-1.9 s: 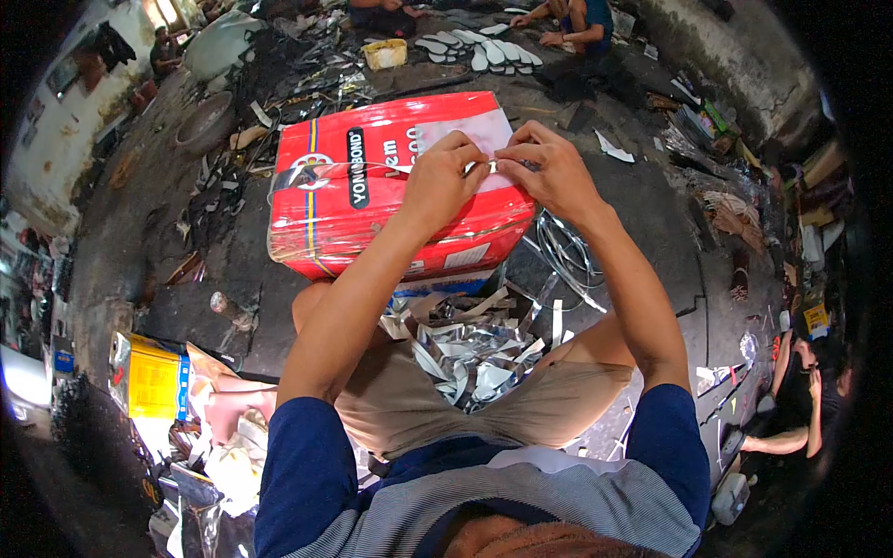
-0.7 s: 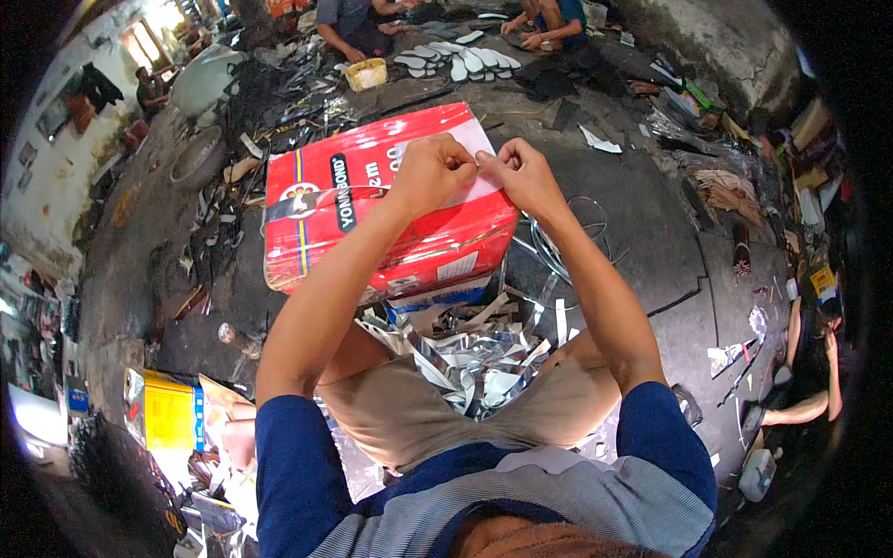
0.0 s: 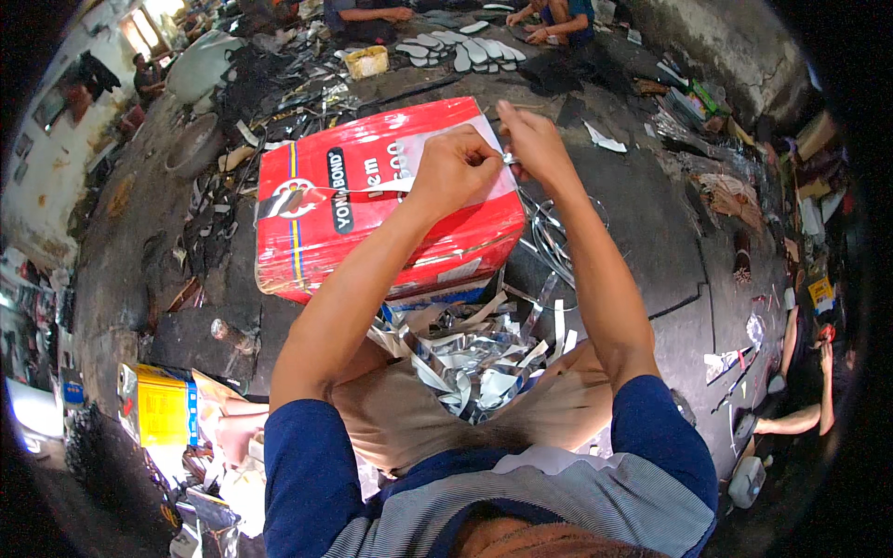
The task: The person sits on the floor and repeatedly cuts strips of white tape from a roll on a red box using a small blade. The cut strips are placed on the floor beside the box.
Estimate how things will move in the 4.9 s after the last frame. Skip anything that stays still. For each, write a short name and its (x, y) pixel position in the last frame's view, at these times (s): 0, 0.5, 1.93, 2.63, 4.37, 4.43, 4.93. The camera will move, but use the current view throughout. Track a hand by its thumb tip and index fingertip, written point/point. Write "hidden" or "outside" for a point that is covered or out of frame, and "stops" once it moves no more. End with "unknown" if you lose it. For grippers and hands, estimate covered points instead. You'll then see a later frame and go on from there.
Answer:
white and silver tape strip: (384, 190) (361, 201) (510, 202) (526, 256) (559, 279) (576, 257) hidden
left hand: (494, 161)/(492, 160) (492, 160)/(489, 157) (482, 165)/(482, 162) (529, 222)/(518, 224) (422, 311)/(421, 297) (411, 325)/(412, 315) (456, 361)/(458, 352)
right hand: (503, 111)/(504, 137) (490, 174)/(487, 184) (555, 191)/(548, 194) (537, 215)/(531, 226) (570, 281)/(577, 276) (552, 300)/(557, 294) (528, 345)/(531, 345)

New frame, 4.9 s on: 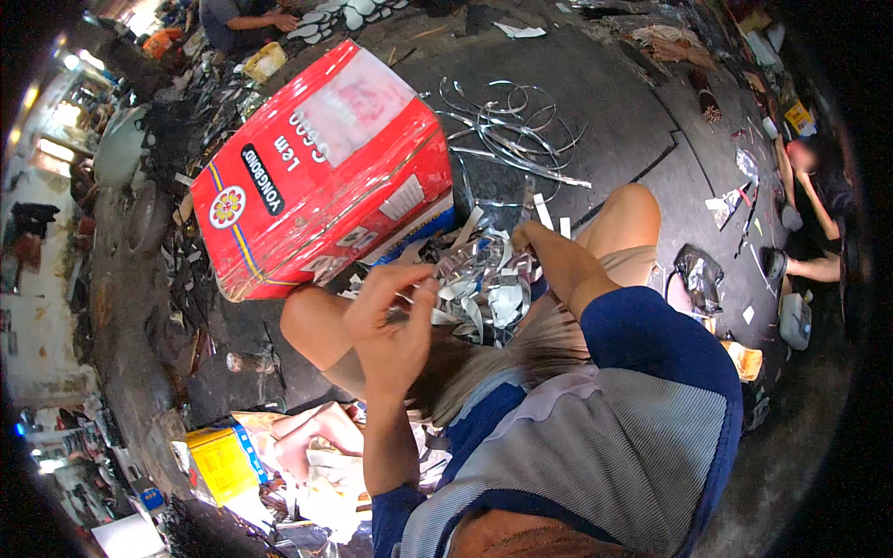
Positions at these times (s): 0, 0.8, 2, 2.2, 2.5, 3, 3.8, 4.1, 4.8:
white and silver tape strip: (513, 259) (367, 231) (261, 185) (259, 190) (257, 188) (262, 188) (262, 187) (261, 190) (302, 171)
left hand: (426, 285)/(424, 275) (347, 302)/(349, 301) (369, 100)/(361, 94) (371, 103)/(361, 96) (367, 105)/(361, 99) (360, 102)/(358, 99) (382, 82)/(378, 85) (382, 78)/(380, 81) (377, 84)/(376, 83)
right hand: (525, 250)/(529, 249) outside (382, 92)/(377, 82) (384, 94)/(376, 86) (383, 93)/(378, 85) (377, 90)/(382, 88) (389, 65)/(402, 82) (393, 52)/(404, 79) (416, 124)/(421, 130)

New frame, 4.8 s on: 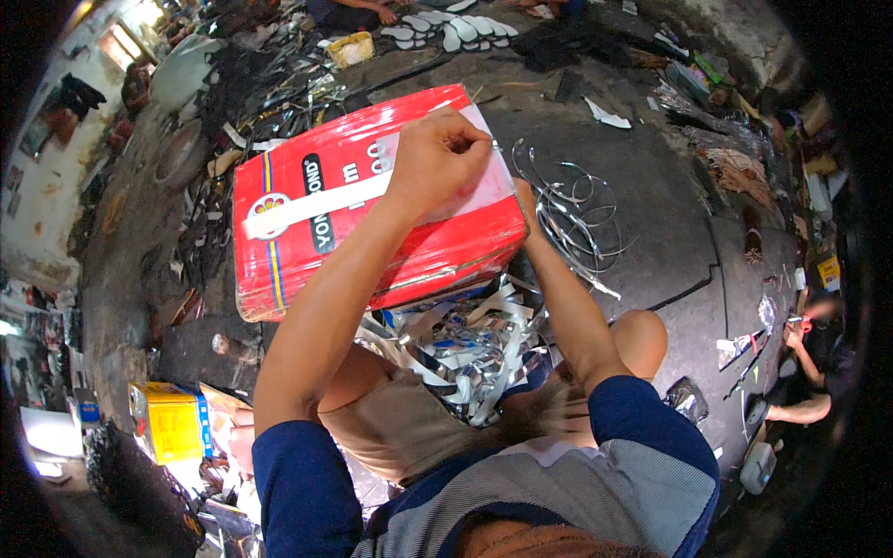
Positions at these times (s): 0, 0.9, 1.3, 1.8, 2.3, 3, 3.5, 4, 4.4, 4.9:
white and silver tape strip: (366, 190) (514, 221) (522, 219) (541, 232) (574, 224) (555, 324) (566, 302) (579, 255) (587, 224) hidden
white and silver tape strip: hidden hidden hidden hidden hidden hidden hidden hidden (505, 390) (452, 346)
left hand: (484, 145)/(482, 143) (489, 148)/(489, 146) (484, 159)/(497, 148) (480, 172)/(489, 150) (574, 201)/(563, 163) (444, 422)/(450, 435) (455, 398)/(461, 414) (516, 375)/(521, 362) (505, 367)/(506, 362) (436, 370)/(422, 353)
right hand: (492, 184)/(494, 190) (522, 251)/(528, 251) (544, 248)/(547, 250) (569, 262)/(573, 263) (589, 171)/(593, 162) (669, 154)/(677, 151) (691, 99)/(699, 98) unknown

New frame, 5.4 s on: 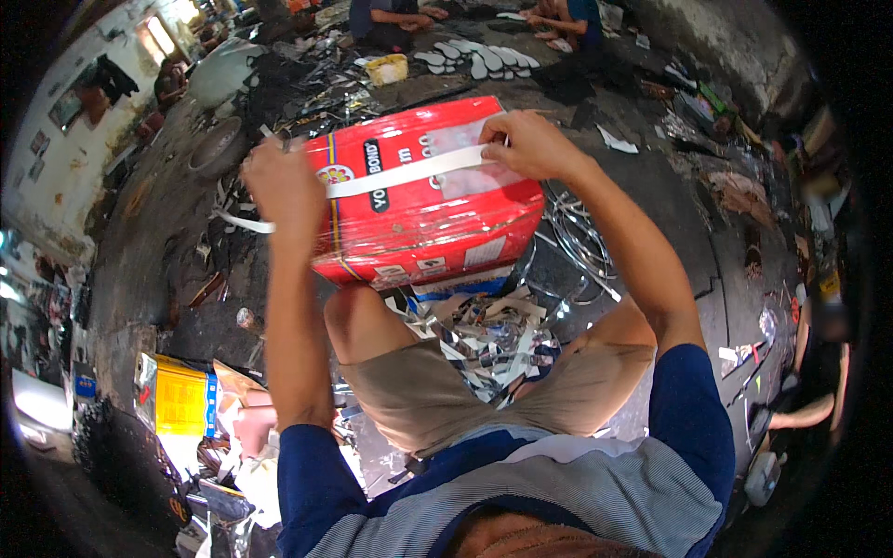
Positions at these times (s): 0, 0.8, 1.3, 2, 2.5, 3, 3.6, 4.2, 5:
white and silver tape strip: (366, 184) (370, 180) (374, 172) (384, 171) (386, 173) (391, 179) (537, 149) (566, 133) (574, 231)
left hand: (304, 168)/(300, 147) (490, 170)/(486, 162) (485, 168)/(480, 163) (499, 153)/(495, 150) (514, 151)/(512, 149) (514, 151)/(512, 150) (511, 151)/(511, 149) (509, 159)/(520, 149) (522, 178)/(532, 149)
right hand: (486, 156)/(488, 143) (507, 171)/(505, 161) (503, 162)/(503, 153) (508, 146)/(522, 159) (531, 142)/(534, 160) (515, 136)/(512, 142) (519, 251)/(519, 249) (530, 264)/(540, 264) (583, 262)/(579, 263)

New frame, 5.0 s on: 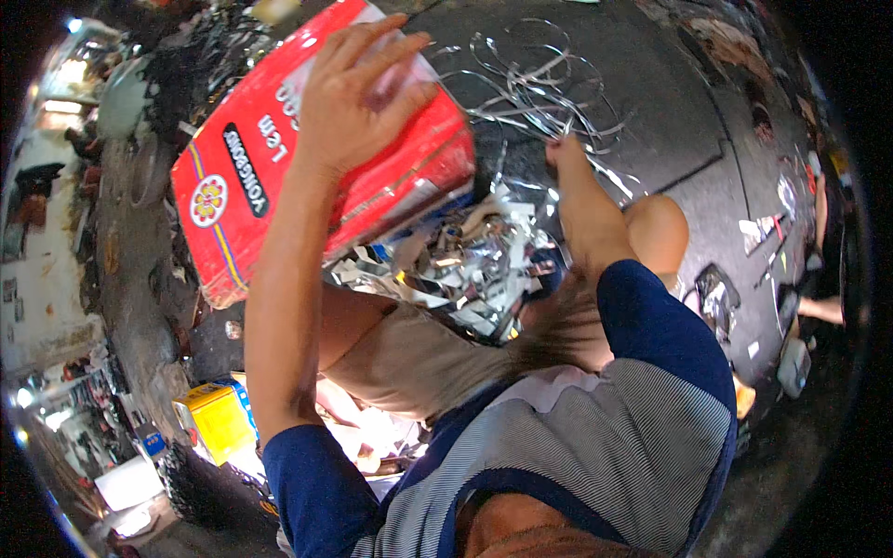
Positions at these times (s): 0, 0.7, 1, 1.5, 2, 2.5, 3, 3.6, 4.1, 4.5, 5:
white and silver tape strip: (537, 123) (572, 140) hidden hidden hidden hidden hidden hidden hidden hidden hidden
white and silver tape strip: hidden hidden (462, 227) (506, 282) (477, 363) (527, 322) (245, 233) (248, 185) stops
left hand: (430, 85)/(430, 40) (481, 215)/(488, 188) (489, 313)/(489, 288) (474, 276)/(465, 241) (476, 322)/(431, 250) (497, 345)/(477, 266) (203, 292)/(207, 291) (378, 78)/(364, 59) (390, 88)/(378, 83) (388, 80)/(380, 73) (378, 81)/(376, 78)
right hand: (565, 136)/(560, 138) (479, 244)/(483, 237) (468, 247)/(469, 240) (492, 257)/(494, 238) (472, 335)/(493, 308) (562, 328)/(577, 284) (377, 102)/(394, 91) (390, 65)/(388, 45) (412, 74)/(403, 60) (411, 67)/(406, 54) (398, 63)/(407, 42)

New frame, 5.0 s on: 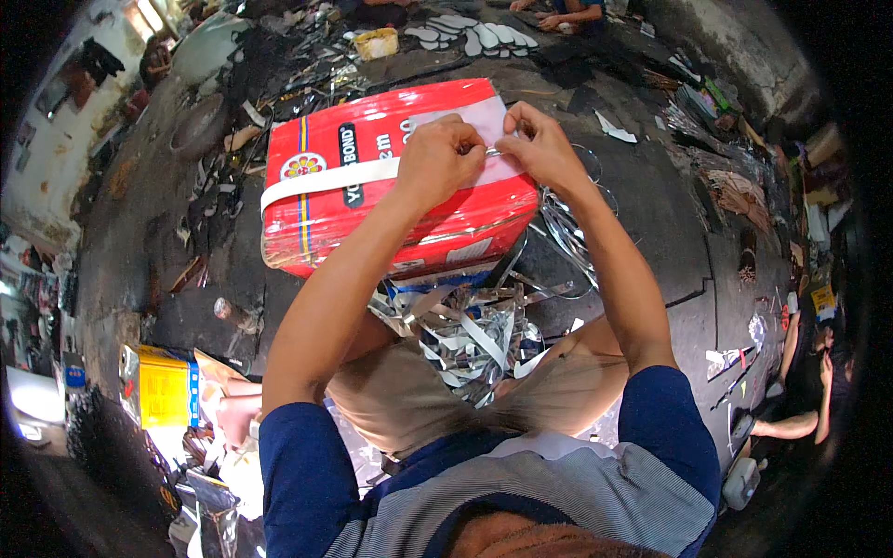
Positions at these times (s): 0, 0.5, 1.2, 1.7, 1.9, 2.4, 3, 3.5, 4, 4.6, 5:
white and silver tape strip: (342, 176) (349, 176) (350, 176) (520, 142) (522, 180) (525, 197) (535, 208) (548, 243) (601, 248) hidden hidden
white and silver tape strip: hidden hidden hidden hidden hidden hidden hidden hidden (458, 314) (472, 276) (357, 193)
left hand: (480, 151)/(477, 149) (502, 145)/(500, 143) (504, 142)/(504, 139) (509, 138)/(511, 136) (501, 140)/(503, 138) (499, 140)/(506, 137) (498, 155)/(514, 141) (504, 161)/(512, 128) (539, 243)/(554, 213) (453, 291)/(453, 266) (249, 206)/(257, 191)
right hand: (496, 145)/(508, 133) (515, 128)/(519, 151) (506, 113)/(509, 123) (504, 214)/(502, 220) (502, 235)/(504, 239) (508, 246)/(515, 252) (536, 247)/(539, 250) (529, 261)/(534, 268) (462, 330)/(465, 320) (519, 292)/(519, 254) (499, 198)/(502, 185)

